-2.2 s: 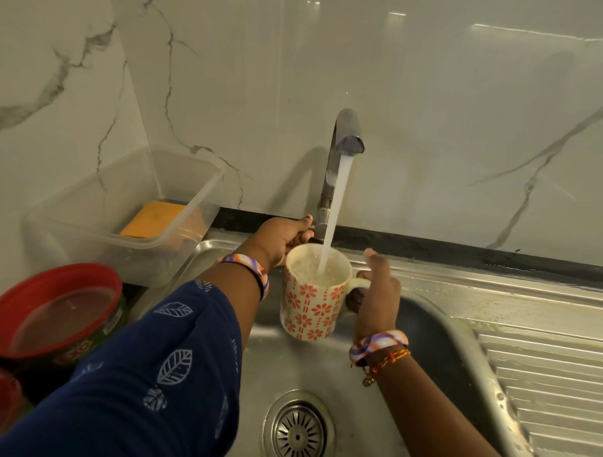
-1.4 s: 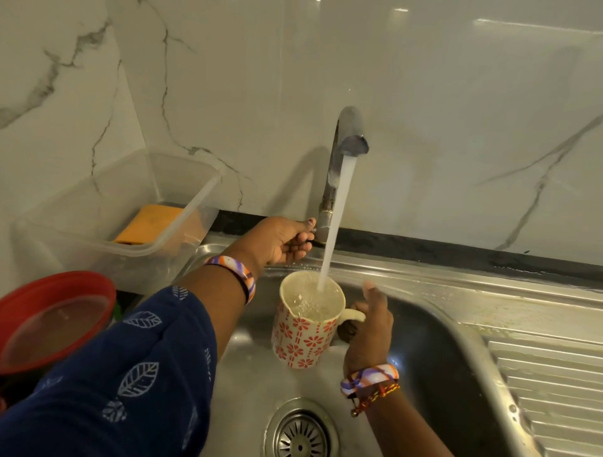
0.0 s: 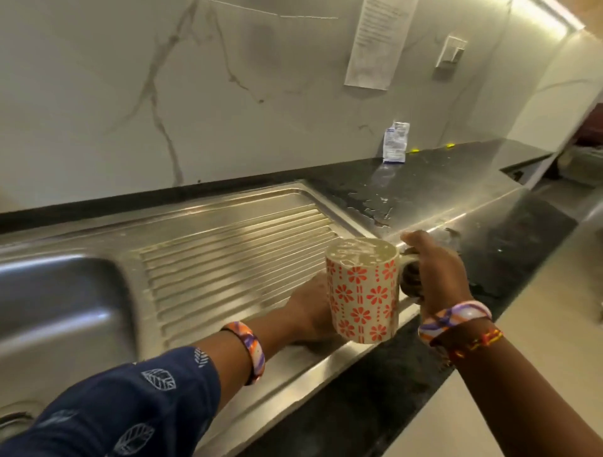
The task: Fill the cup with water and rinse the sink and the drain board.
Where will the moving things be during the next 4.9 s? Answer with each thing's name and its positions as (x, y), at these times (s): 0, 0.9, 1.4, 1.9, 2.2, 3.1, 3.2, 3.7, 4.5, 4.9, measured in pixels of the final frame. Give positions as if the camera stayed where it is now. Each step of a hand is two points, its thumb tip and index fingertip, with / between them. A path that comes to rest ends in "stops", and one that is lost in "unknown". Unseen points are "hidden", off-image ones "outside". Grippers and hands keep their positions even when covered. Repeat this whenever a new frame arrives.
white mug with red flower pattern: (363, 290) (381, 202) (350, 186) (338, 167) (318, 176) (295, 166) (323, 174) (322, 204) (38, 259) outside
left hand: (354, 314)/(349, 303) (345, 217)/(327, 198) (316, 199)/(293, 187) (319, 194)/(301, 182) (282, 202)/(262, 189) (303, 204)/(272, 195) (344, 206)/(312, 199) (320, 233)/(303, 213) (25, 301)/(13, 298) outside
right hand: (402, 229)/(397, 251) (386, 163)/(387, 182) (338, 161)/(345, 173) (329, 142)/(338, 152) (299, 154)/(309, 164) (291, 138)/(304, 154) (310, 149)/(318, 163) (297, 182)/(302, 191) outside/(21, 227) outside

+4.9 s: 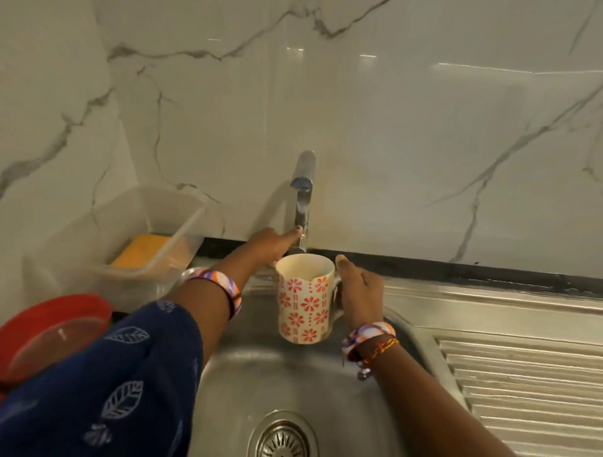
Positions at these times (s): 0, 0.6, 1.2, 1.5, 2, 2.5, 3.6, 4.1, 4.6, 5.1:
white mug with red flower pattern: (305, 299) (292, 283) (285, 286) (294, 288) (295, 288) (300, 279) (292, 342) (291, 345) (288, 337) (294, 288)
left hand: (305, 228)/(289, 252) (273, 246)/(290, 271) (274, 247)/(294, 268) (264, 246)/(288, 279) (268, 242)/(279, 255) (268, 240)/(278, 252) (267, 250)/(278, 263) (269, 254)/(280, 265) (275, 247)/(284, 256) (294, 231)/(301, 219)
right hand: (341, 256)/(337, 282) (318, 242)/(317, 267) (300, 253)/(300, 275) (318, 256)/(316, 276) (318, 259)/(317, 281) (323, 249)/(327, 274) (310, 323)/(313, 347) (309, 325)/(312, 349) (307, 315)/(310, 339) (318, 257)/(326, 283)

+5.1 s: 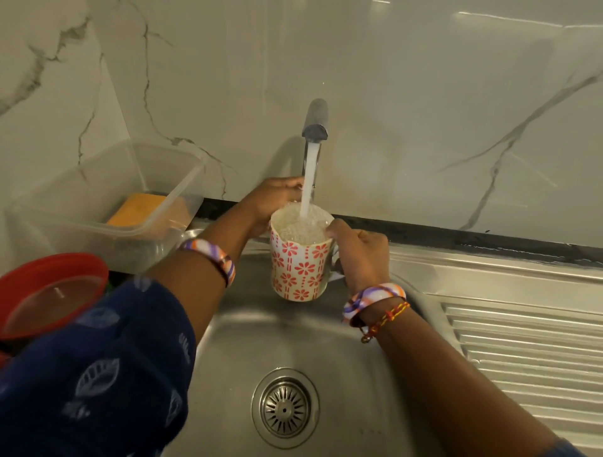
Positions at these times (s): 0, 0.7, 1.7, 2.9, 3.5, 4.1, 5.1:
white mug with red flower pattern: (301, 253) (513, 349) outside outside outside outside outside
left hand: (301, 193)/(308, 180) (440, 311)/(462, 352) outside outside outside outside (508, 357)/(453, 315)
right hand: (328, 221)/(337, 249) (574, 309)/(601, 349) outside outside outside outside outside

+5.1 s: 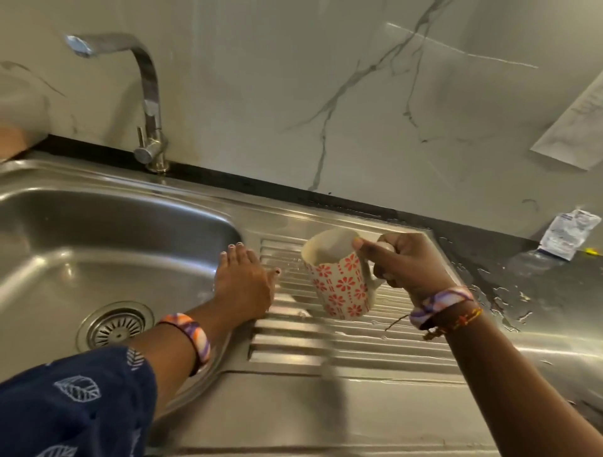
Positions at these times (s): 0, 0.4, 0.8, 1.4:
white mug with red flower pattern: (340, 275) (488, 313) (481, 295) (343, 223)
left hand: (282, 266)/(258, 241) (463, 359)/(437, 315) (448, 303)/(446, 274) (311, 228)/(301, 205)
right hand: (356, 241)/(375, 263) (481, 273)/(497, 293) (455, 263)/(470, 272) (322, 207)/(336, 203)

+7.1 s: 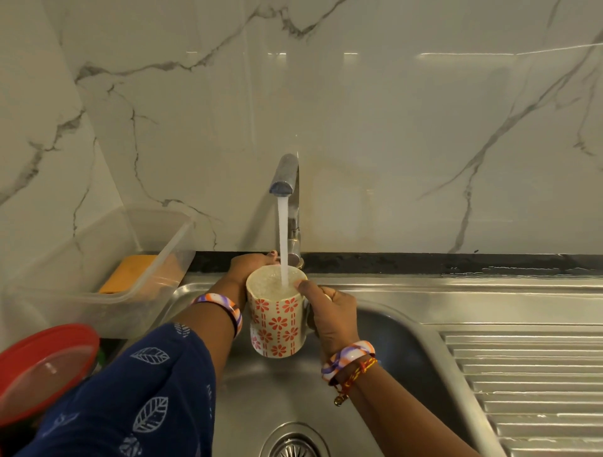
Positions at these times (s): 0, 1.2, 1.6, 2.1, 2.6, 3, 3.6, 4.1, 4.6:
white mug with red flower pattern: (277, 311) (373, 272) (372, 285) (251, 281) (177, 330) outside outside hidden outside
left hand: (279, 258)/(276, 267) (366, 312)/(365, 287) (263, 309)/(262, 277) (218, 316)/(200, 286) (167, 369)/(175, 333) outside outside outside outside
right hand: (295, 280)/(300, 301) (383, 227)/(391, 252) (362, 245)/(375, 264) (240, 243)/(254, 255) (148, 296)/(171, 301) (165, 406)/(201, 414) outside outside outside

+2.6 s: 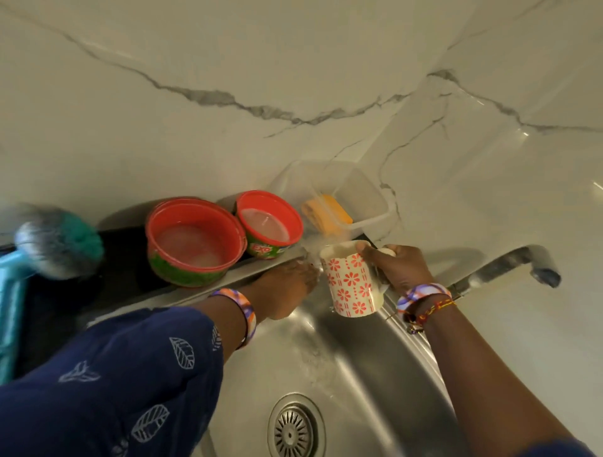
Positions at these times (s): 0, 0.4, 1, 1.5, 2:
white mug with red flower pattern: (351, 279) (355, 368) hidden hidden outside
left hand: (302, 288)/(320, 271) (231, 329)/(251, 307) outside outside (200, 437)/(218, 353)
right hand: (357, 243)/(367, 260) (380, 331)/(400, 361) unknown

